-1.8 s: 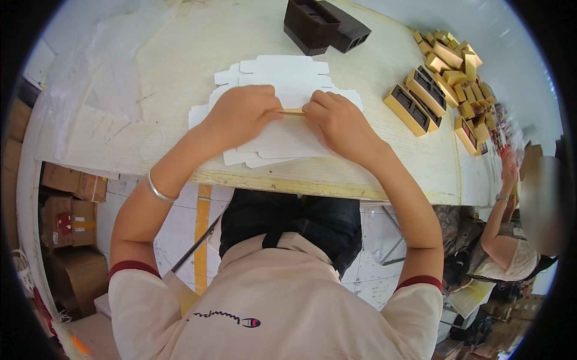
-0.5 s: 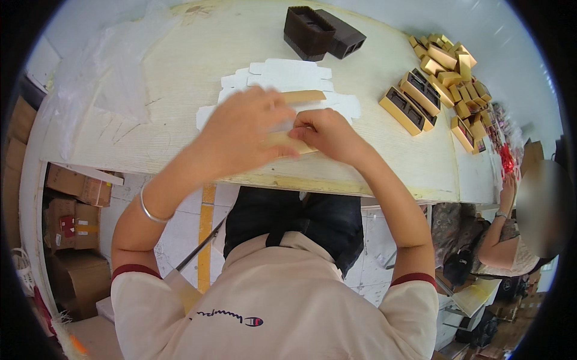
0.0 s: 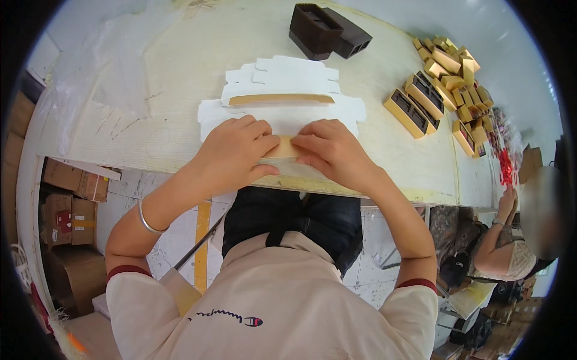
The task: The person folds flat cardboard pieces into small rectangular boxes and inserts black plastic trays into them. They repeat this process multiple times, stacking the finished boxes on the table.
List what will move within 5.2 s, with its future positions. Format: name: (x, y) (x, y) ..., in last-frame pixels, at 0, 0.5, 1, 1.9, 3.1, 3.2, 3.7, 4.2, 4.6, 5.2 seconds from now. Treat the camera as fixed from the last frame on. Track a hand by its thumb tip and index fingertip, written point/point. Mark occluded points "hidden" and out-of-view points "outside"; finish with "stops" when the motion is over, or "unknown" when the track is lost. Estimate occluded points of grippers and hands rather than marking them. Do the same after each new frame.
gold and white cardboard box: (282, 124) (282, 121) (280, 127) (281, 122) (280, 113) (281, 112) (284, 111) (277, 115) (270, 107) (273, 114)
left hand: (273, 164)/(269, 148) (270, 132)/(263, 122) (252, 113)/(262, 98) (285, 162)/(272, 152) (284, 150)/(281, 142) (280, 149)/(277, 145) (274, 130)/(281, 112) (262, 167)/(268, 147) (278, 149)/(276, 130) (273, 143)/(263, 143)
right hand: (301, 161)/(296, 143) (296, 132)/(297, 133) (289, 158)/(278, 140) (291, 169)/(285, 138) (298, 149)/(291, 142) (297, 153)/(288, 143) (302, 129)/(299, 121) (307, 154)/(295, 139) (286, 140)/(290, 132) (287, 156)/(290, 132)

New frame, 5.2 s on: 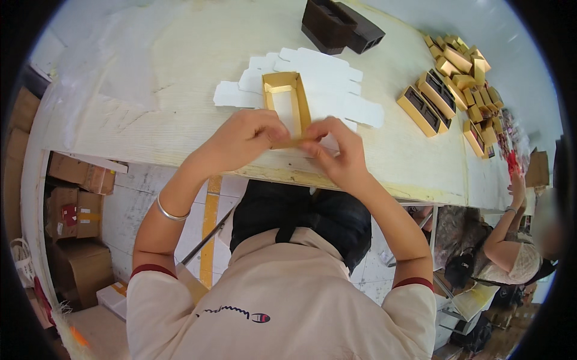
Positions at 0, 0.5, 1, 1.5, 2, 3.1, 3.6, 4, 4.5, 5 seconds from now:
gold and white cardboard box: (287, 108) (283, 102) (282, 106) (282, 99) (289, 106) (283, 104) (294, 112) (302, 123) (310, 128) (309, 137)
black plastic tray: (330, 13) (330, 13) (330, 13) (330, 13) (330, 13) (330, 13) (330, 11) (370, 39) (342, 120) (314, 124)
left hand: (287, 138)/(276, 138) (292, 133)/(285, 122) (278, 139)/(277, 137) (274, 139)/(273, 136) (270, 136)/(267, 129) (275, 132)/(266, 96) (276, 145)/(268, 88) (277, 152)/(276, 96) (287, 149)/(299, 96) (292, 145)/(303, 92)
right hand: (301, 152)/(304, 127) (300, 141)/(299, 130) (310, 142)/(304, 114) (294, 147)/(289, 130) (304, 85)/(304, 70) (313, 90)/(316, 84) (342, 27)/(348, 23) (412, 30)/(406, 41) (385, 97)/(371, 111) (353, 137)/(345, 119)

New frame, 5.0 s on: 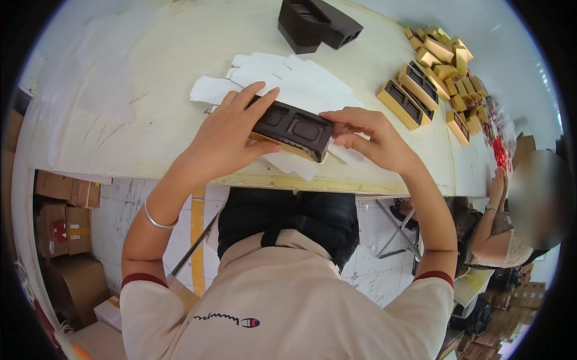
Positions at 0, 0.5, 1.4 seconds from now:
left hand: (271, 149)/(279, 93) (293, 150)/(299, 101) (258, 148)/(275, 90)
right hand: (333, 137)/(324, 118) (320, 153)/(324, 129) (297, 176)/(302, 144)

